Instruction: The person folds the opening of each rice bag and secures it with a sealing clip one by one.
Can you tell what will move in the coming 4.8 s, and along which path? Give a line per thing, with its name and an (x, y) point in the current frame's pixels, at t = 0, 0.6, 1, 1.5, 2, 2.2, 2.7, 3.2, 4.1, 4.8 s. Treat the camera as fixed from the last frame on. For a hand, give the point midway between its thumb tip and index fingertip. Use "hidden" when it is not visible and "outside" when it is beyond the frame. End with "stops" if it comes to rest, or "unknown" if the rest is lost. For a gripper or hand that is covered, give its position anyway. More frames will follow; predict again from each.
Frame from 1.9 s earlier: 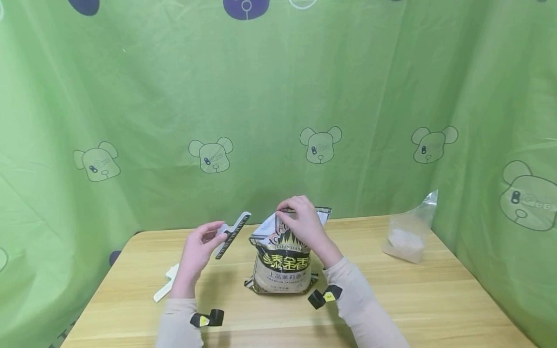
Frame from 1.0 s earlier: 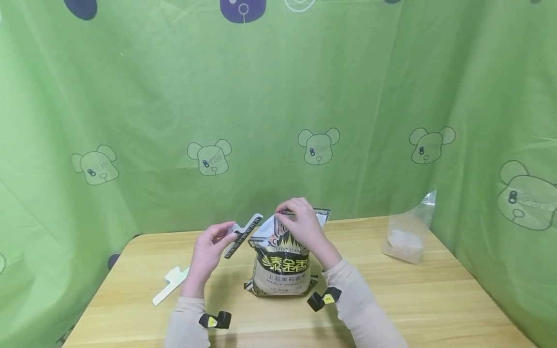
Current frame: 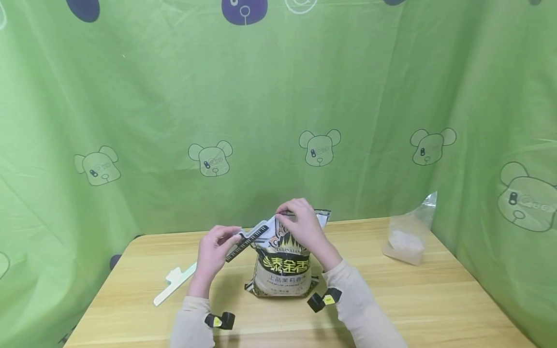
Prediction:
grey and black sealing clip: (247, 240) (252, 239) (256, 240) (257, 239) (260, 238) (260, 239) (260, 238) (260, 238) (261, 237) (265, 233)
left hand: (254, 232) (260, 232) (264, 231) (266, 231) (268, 230) (268, 230) (267, 230) (267, 229) (267, 230) (271, 225)
right hand: (290, 214) (289, 214) (288, 214) (289, 215) (292, 214) (296, 212) (309, 209) (319, 210) stops

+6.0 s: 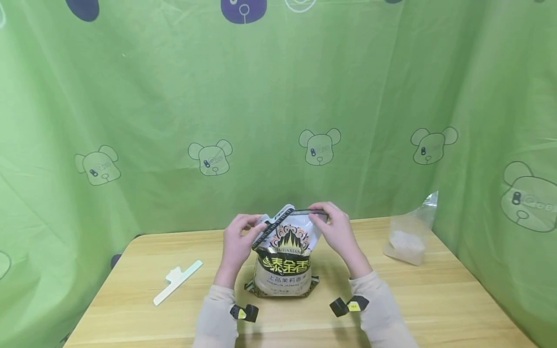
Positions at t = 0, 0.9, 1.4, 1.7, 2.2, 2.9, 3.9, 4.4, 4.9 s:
left hand: (278, 219) (277, 219) (275, 219) (274, 219) (264, 220) (260, 219) (316, 223) (350, 232) (373, 242)
right hand: (323, 211) (323, 211) (323, 210) (323, 210) (330, 208) (356, 203) (422, 198) (449, 201) (446, 213)

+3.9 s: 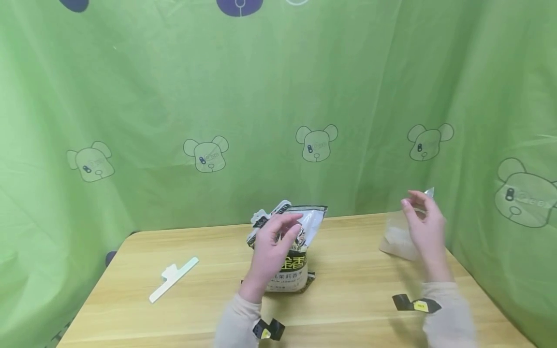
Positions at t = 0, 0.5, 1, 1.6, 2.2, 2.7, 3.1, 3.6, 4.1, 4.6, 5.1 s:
left hand: (313, 221) (347, 229) (369, 238) (380, 242) (392, 239) (395, 237) (398, 236) (397, 235) (395, 230) (391, 226) (383, 225)
right hand: (418, 195) (444, 197) (441, 210) (431, 218) (428, 222) (428, 221) (427, 221) (423, 221) (423, 219) (421, 213) (413, 216)

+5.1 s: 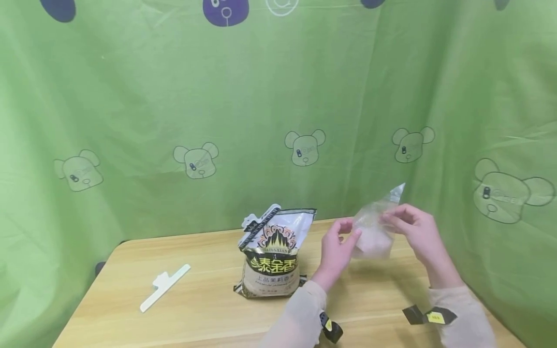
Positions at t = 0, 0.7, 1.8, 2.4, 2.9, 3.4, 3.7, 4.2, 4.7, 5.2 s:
small clear bag of rice: (374, 231) (362, 250) (351, 271) stops
left hand: (370, 225) (359, 243) (348, 264) stops
right hand: (398, 216) (386, 233) (376, 255) (376, 257) (382, 236) (380, 232) (376, 235) (375, 240) stops

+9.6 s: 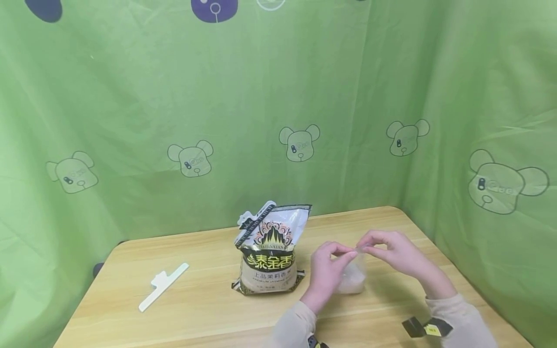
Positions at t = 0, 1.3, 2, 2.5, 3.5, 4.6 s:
left hand: (367, 250) (345, 259) (360, 252) (365, 249) (353, 253) (347, 257)

